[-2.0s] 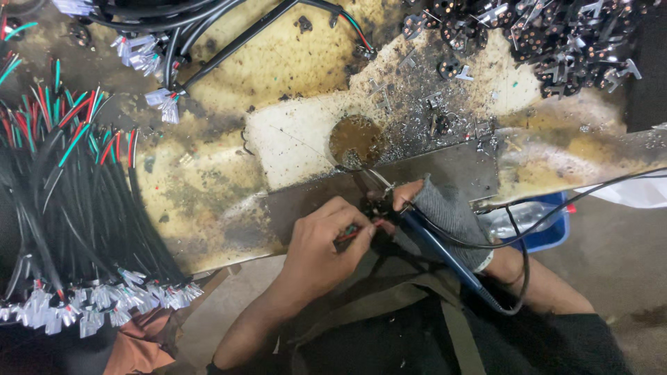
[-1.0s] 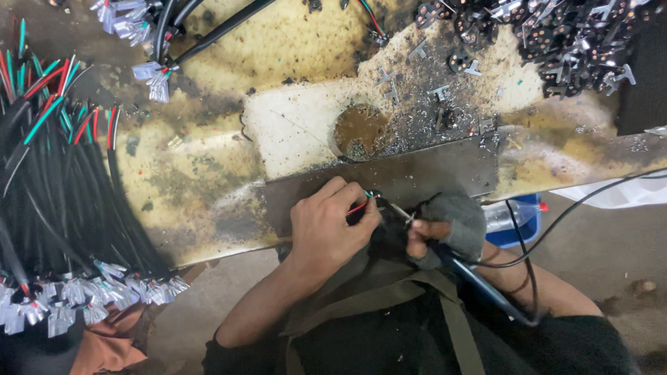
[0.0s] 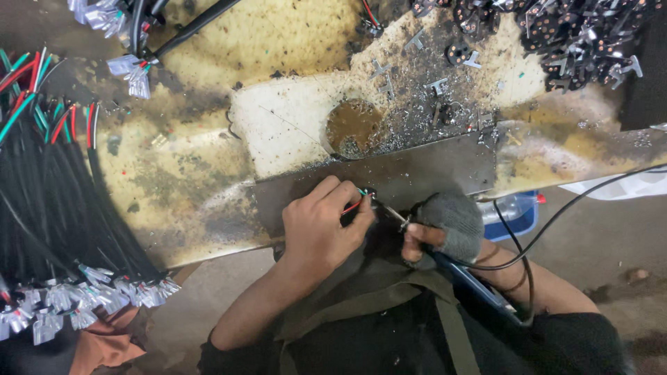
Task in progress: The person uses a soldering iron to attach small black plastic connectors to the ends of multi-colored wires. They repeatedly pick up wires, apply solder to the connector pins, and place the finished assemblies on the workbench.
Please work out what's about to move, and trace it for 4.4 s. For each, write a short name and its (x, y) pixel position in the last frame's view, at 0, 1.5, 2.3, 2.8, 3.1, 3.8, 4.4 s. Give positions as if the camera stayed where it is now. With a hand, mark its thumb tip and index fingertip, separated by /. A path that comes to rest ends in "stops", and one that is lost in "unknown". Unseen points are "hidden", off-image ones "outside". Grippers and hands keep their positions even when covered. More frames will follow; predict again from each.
blue-handled soldering iron: (453, 267) (430, 244) (492, 169) (454, 211) (421, 215) (435, 222) (426, 226)
small round black connector: (448, 112) (448, 112) (471, 128) hidden hidden hidden (394, 180)
right hand: (409, 225)/(414, 242) (404, 211)/(412, 207) (455, 123)/(491, 115) (430, 177)/(423, 160) (412, 198)/(401, 170) (387, 195)/(412, 174) (373, 193)/(394, 185)

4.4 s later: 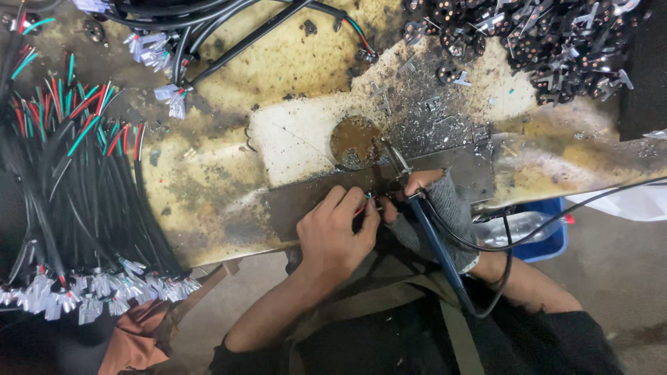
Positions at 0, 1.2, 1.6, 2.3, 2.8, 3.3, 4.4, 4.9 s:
blue-handled soldering iron: (432, 237) (436, 227) (438, 226) (453, 226) (433, 259) (436, 250) (460, 224) (465, 226)
black cable with red and green wires: (360, 214) (223, 89) stops
black cable with red and green wires: hidden hidden (98, 177) (115, 279) (225, 232) (263, 202) (373, 208) (369, 215)
small round black connector: (376, 201) (304, 18) stops
left hand: (372, 206)/(361, 208) (147, 205)/(148, 213) (123, 185)/(121, 200) (127, 253)/(137, 227) (206, 246)/(260, 211) (262, 222)/(307, 205) (379, 209)/(370, 209) (381, 222)/(375, 210)
right hand: (381, 205)/(400, 197) (387, 193)/(417, 178) (391, 195)/(421, 178) (407, 203)/(425, 190) (373, 244)/(393, 225) (372, 234)/(397, 212) (396, 205)/(434, 176) (394, 205)/(428, 175)

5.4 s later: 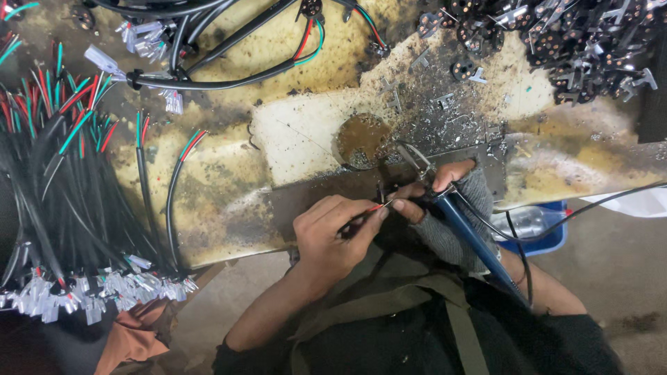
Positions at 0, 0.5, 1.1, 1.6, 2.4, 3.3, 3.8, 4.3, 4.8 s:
blue-handled soldering iron: (463, 227) (448, 237) (495, 253) (479, 281) (488, 284) (486, 267) (449, 240) (469, 251) (469, 229)
black cable with red and green wires: (356, 222) (339, 178) (364, 220) (367, 217) (372, 219) (372, 215) (378, 215) (382, 209) (374, 216)
small round black connector: (392, 190) (393, 195) (390, 203) (390, 203) (388, 204) (386, 201) (390, 200) (399, 202) (389, 194)
left hand: (381, 212)/(372, 204) (354, 159)/(342, 162) (384, 210)/(376, 208) (385, 212)/(376, 204) (386, 209)/(377, 202) (382, 207)/(375, 202) (390, 220)/(380, 203) (395, 214)/(382, 199) (386, 207)/(382, 202)
right hand: (400, 202)/(437, 181) (420, 191)/(409, 211) (446, 217)/(465, 201) (431, 240)/(440, 246) (444, 237)/(450, 243) (446, 228)/(457, 225) (422, 197)/(395, 216) (439, 217)/(398, 213) (403, 198)/(438, 180)

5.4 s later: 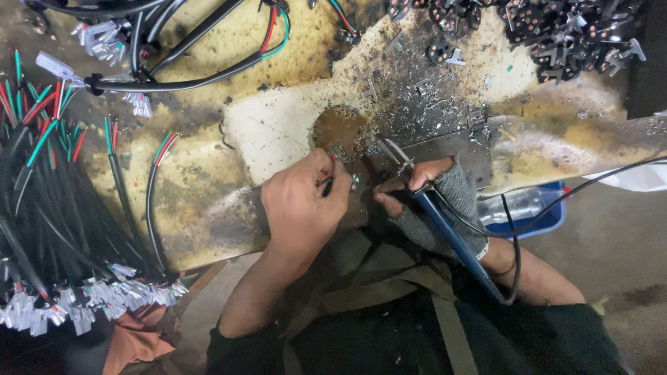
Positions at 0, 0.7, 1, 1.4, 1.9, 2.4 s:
blue-handled soldering iron: (448, 231) (425, 247) (429, 238) (431, 240) (461, 273) (469, 270)
black cable with red and green wires: (326, 185) (359, 210) (344, 214) (350, 212) (355, 211) (356, 210)
small round black connector: (353, 182) (369, 196) stops
left hand: (342, 165)/(330, 176) (362, 210)/(367, 209) (359, 209)/(354, 206) (363, 202)/(353, 201) (369, 202)/(358, 206) (370, 204)/(358, 205)
right hand: (385, 201)/(413, 180) (392, 223)/(389, 204) (407, 212)/(392, 204) (400, 213)/(391, 208) (415, 231)/(414, 228) (425, 230)/(431, 247)

